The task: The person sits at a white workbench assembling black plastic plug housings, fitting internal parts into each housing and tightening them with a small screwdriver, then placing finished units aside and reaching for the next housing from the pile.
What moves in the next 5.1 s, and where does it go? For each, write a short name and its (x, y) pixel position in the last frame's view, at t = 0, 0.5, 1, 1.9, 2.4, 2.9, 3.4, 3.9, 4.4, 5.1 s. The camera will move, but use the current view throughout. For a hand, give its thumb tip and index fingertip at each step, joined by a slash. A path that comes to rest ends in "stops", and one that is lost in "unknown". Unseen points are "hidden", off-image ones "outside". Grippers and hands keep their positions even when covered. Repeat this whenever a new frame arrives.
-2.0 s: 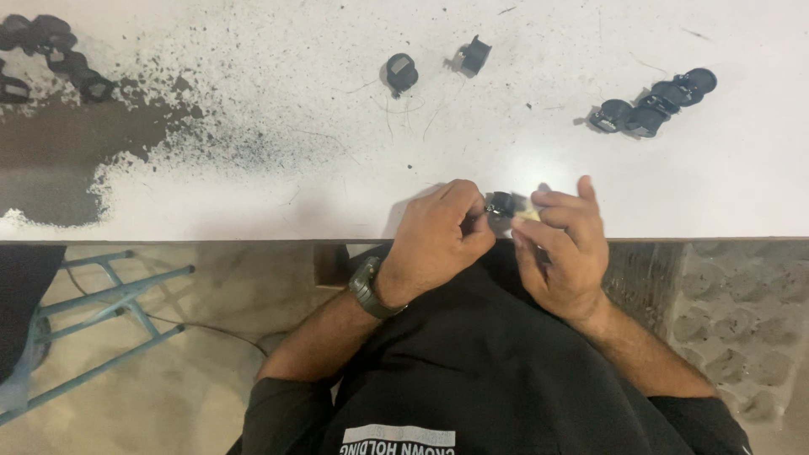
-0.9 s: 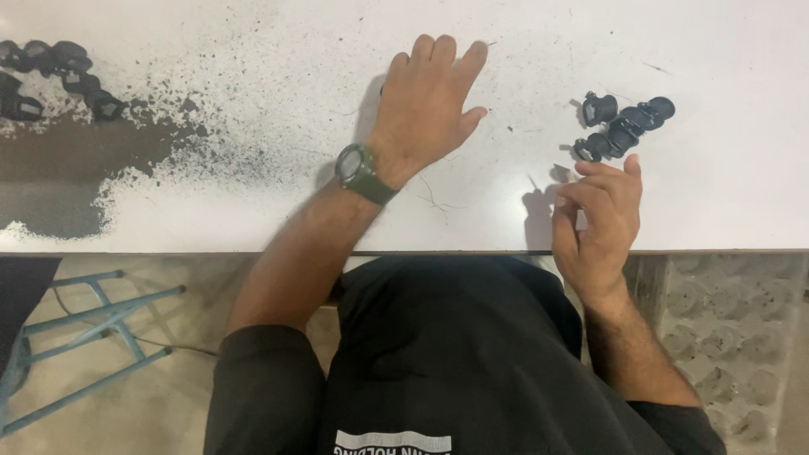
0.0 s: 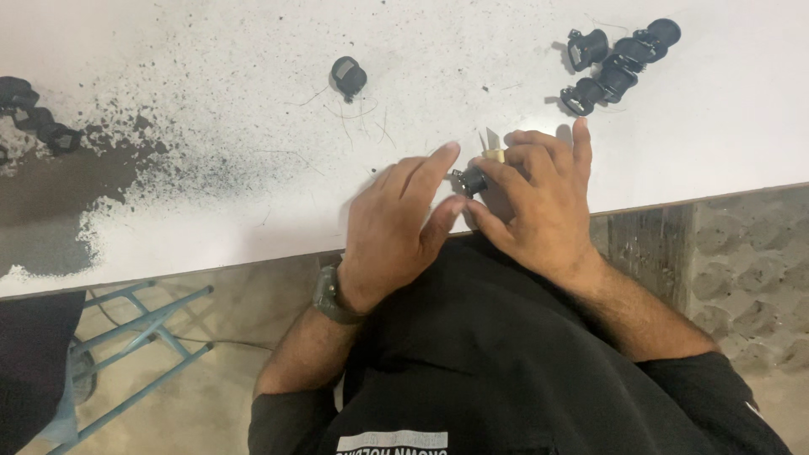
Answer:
small blade tool with cream handle: (496, 153) (496, 160) (495, 219) (497, 217) (483, 205) (474, 200) (496, 139) (489, 160) (491, 162) (501, 153)
left hand: (465, 199)/(449, 155) (457, 212)/(450, 207) (462, 203)/(455, 193) (462, 201)/(457, 192) (462, 202)/(460, 191) (449, 204)/(451, 197) (449, 201)/(436, 171) (439, 200)/(439, 194) (440, 199)/(437, 196) (449, 198)/(441, 186)
right hand: (469, 205)/(478, 161) (472, 204)/(478, 171) (489, 218)/(499, 211) (490, 210)/(493, 208) (487, 210)/(486, 214) (482, 204)/(477, 206) (473, 203)/(483, 159) (467, 206)/(479, 176) (469, 204)/(480, 177) (482, 195)/(492, 168)

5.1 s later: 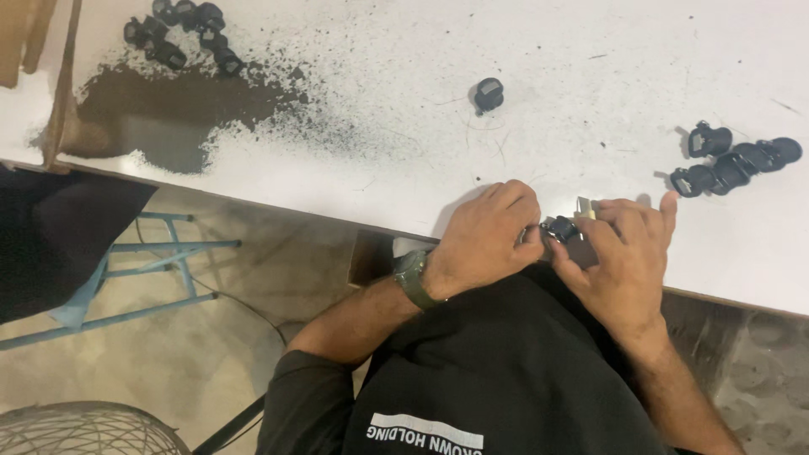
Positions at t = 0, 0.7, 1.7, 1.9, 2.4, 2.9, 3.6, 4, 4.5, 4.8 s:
small blade tool with cream handle: (589, 212) (587, 251) (572, 258) (582, 259) (610, 216) (585, 211) (589, 210) (594, 223) (562, 260) (561, 262)
black plastic housing: (561, 229) (572, 223) (564, 230) (573, 222) (663, 187) stops
black plastic housing: (488, 94) (488, 94) (488, 94) (488, 94) (506, 119) (554, 224) stops
left hand: (533, 233)/(531, 219) (558, 245)/(544, 233) (544, 240)/(538, 234) (549, 241)/(546, 233) (527, 128)/(513, 127) (537, 227)/(564, 201) (533, 242)/(534, 229) (534, 238)/(534, 223) (533, 237)/(536, 225) (534, 243)/(539, 232)
right hand: (555, 243)/(577, 222) (578, 246)/(592, 237) (565, 260)/(570, 253) (575, 252)/(584, 240) (602, 241)/(595, 225) (550, 243)/(573, 223) (548, 246)/(573, 221) (569, 245)/(576, 234) (552, 255)/(559, 246) (550, 257)/(557, 247)

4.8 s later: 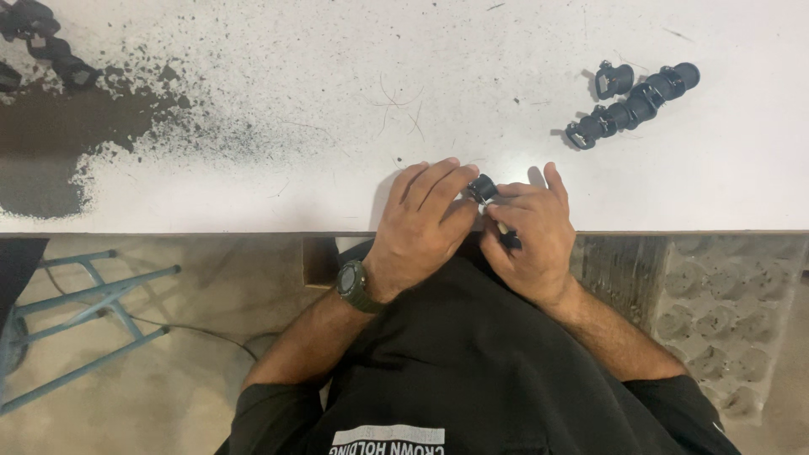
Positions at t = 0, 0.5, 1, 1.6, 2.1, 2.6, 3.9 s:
small blade tool with cream handle: (501, 225) (500, 224) (496, 224) (516, 159) (501, 173) (500, 175) (506, 228)
left hand: (471, 212)/(473, 200) (465, 203)/(461, 196) (466, 204)/(467, 188) (465, 199)/(462, 157) (453, 206)/(455, 194) (466, 205)/(468, 194) (472, 212)/(461, 208)
right hand: (490, 221)/(494, 211) (489, 218)/(494, 212) (493, 217)/(494, 215) (489, 212)/(502, 177) (477, 211)/(486, 185) (477, 214)/(487, 188) (497, 222)/(503, 221)

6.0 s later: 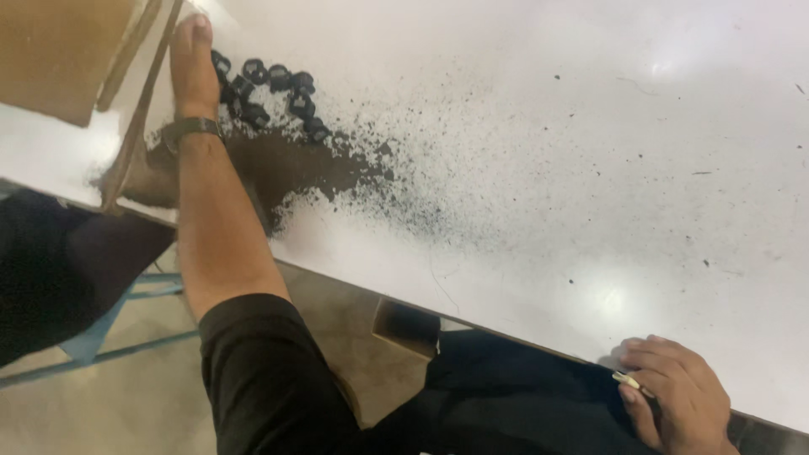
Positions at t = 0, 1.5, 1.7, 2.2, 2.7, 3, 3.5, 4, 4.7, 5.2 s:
small blade tool with cream handle: (631, 382) (740, 318) (735, 315) (650, 309) (659, 344) (632, 358) (627, 362) (619, 360) (658, 353) (643, 317)
pile of black plastic housings: (263, 95) (660, 217) (650, 207) (645, 218) stops
black plastic housing: hidden hidden hidden (665, 340) (655, 335) (652, 334) (653, 338) (649, 335) (665, 341) (654, 336)
left hand: outside (652, 317)/(675, 271) (645, 289)/(651, 261) (605, 333)/(618, 323) (599, 336)/(607, 325) (601, 339)/(610, 328) (610, 345)/(617, 338) (601, 340)/(602, 331) (596, 324)/(596, 305) (593, 329)/(602, 321)
right hand: (624, 376)/(631, 371) (730, 324)/(750, 322) (726, 325)/(741, 317) (609, 339)/(636, 316) (640, 354)/(656, 352) (622, 355)/(638, 356) (614, 356)/(632, 357) (613, 361)/(631, 368) (640, 356)/(638, 348) (606, 342)/(628, 325)

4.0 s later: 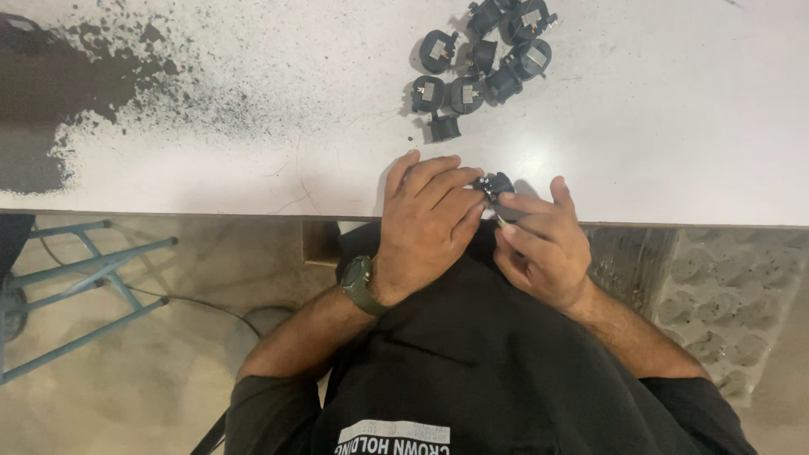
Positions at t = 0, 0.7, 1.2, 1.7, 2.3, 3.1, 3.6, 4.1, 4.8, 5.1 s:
small blade tool with cream handle: (502, 222) (532, 204) (520, 172) (509, 175) (519, 173) (507, 226) (544, 184) (522, 165) stops
black plastic housing: (496, 186) (498, 186) (498, 186) (493, 198) (494, 194) (502, 195) (539, 158) (601, 103) stops
black plastic housing: (444, 126) (444, 126) (444, 126) (444, 126) (444, 126) (444, 126) (444, 126) (461, 175) (490, 184) (490, 185)
left hand: (479, 207)/(477, 198) (465, 192)/(459, 171) (468, 198)/(470, 186) (470, 205)/(472, 195) (468, 200)/(465, 188) (480, 203)/(473, 201) (453, 167)/(452, 144) (447, 191)/(468, 175) (497, 228)/(466, 201) (476, 202)/(466, 196)
right hand: (501, 225)/(510, 226) (520, 212)/(511, 205) (491, 208)/(506, 183) (486, 218)/(496, 189) (494, 214)/(505, 188) (499, 225)/(511, 222) (540, 189)/(550, 180) (517, 198)/(505, 176) (488, 200)/(508, 178) (489, 203)/(510, 180)

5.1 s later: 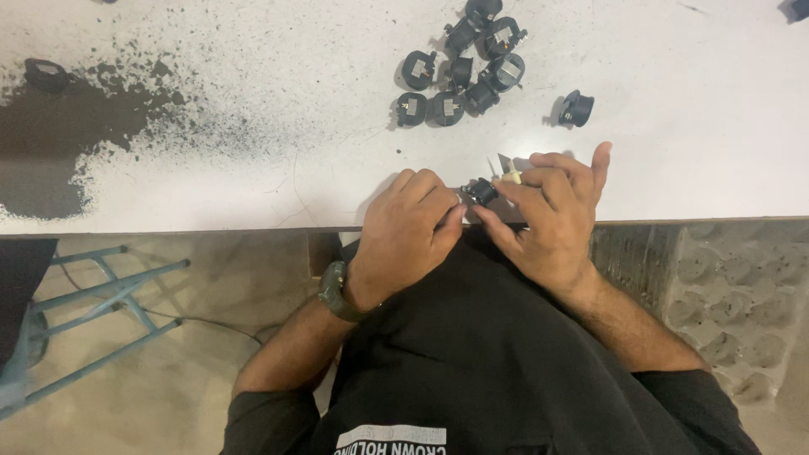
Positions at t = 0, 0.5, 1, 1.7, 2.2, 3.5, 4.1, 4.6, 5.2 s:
small blade tool with cream handle: (511, 174) (515, 174) (501, 228) (500, 233) (490, 223) (505, 176) (502, 178) (499, 231) (501, 234)
right hand: (482, 210)/(500, 187) (486, 215)/(501, 190) (493, 222)/(498, 218) (491, 223)/(496, 222) (491, 223)/(495, 227) (478, 216)/(491, 189) (484, 220)/(490, 190) (495, 232)/(503, 227) (497, 231)/(503, 227)

